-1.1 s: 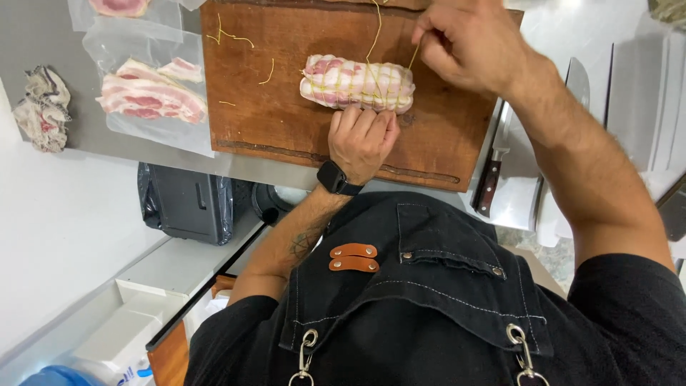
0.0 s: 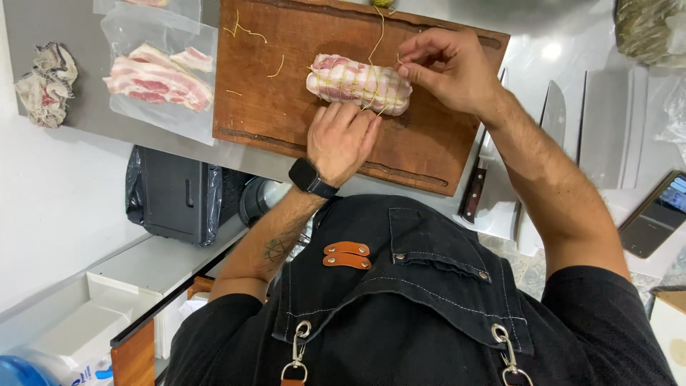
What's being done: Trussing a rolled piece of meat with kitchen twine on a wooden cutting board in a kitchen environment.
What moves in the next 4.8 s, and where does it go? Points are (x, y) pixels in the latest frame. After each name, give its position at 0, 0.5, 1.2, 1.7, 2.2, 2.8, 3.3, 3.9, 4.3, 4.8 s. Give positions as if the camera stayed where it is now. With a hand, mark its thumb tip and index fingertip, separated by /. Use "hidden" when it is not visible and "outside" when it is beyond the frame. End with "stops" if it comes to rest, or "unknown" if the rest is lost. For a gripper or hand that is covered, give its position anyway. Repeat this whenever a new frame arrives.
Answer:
yellow kitchen twine strand: (377, 84) (377, 84) (372, 82) (377, 86) (379, 87) (380, 87) (376, 89) (384, 24) (382, 76) (380, 67)
left hand: (378, 117)/(369, 120) (375, 119)/(369, 122) (381, 108)/(369, 125) (383, 118)/(377, 126) (379, 116)/(376, 126) (381, 119)/(375, 136) (374, 119)/(371, 131) (390, 77)/(412, 49) (380, 100)/(378, 87) (387, 104)/(385, 110)
right hand: (398, 72)/(399, 52) (399, 90)/(401, 81) (415, 74)/(403, 61) (413, 84)/(410, 84) (411, 65)/(407, 71) (412, 62)/(416, 63) (393, 96)/(390, 100) (390, 101)/(399, 107) (392, 101)/(396, 106) (392, 96)/(394, 102)

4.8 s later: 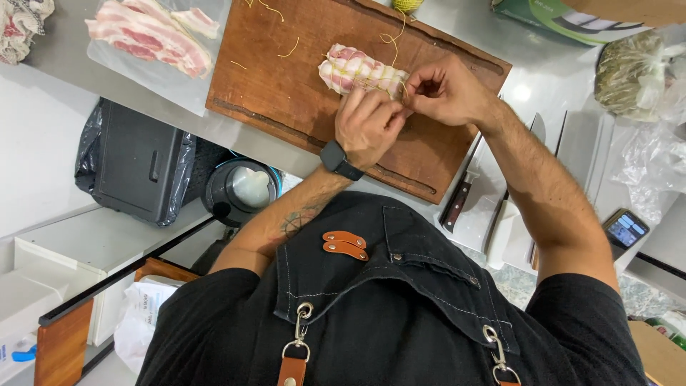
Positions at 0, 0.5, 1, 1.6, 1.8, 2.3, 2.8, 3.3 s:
yellow kitchen twine strand: (394, 71) (395, 71) (398, 72) (395, 74) (395, 73) (394, 68) (391, 48) (391, 48)
left hand: (400, 106)/(397, 112) (393, 96)/(391, 109) (401, 98)/(396, 112) (377, 125)/(395, 112) (380, 128)/(394, 115) (384, 120)/(386, 125) (400, 126)/(427, 84) (404, 101)/(394, 106)
right hand: (404, 99)/(406, 105) (406, 103)/(407, 106) (408, 95)/(410, 99) (411, 87)/(417, 95) (412, 88)/(417, 95) (410, 86)/(413, 94) (479, 185)/(487, 172) (487, 209)/(522, 203)

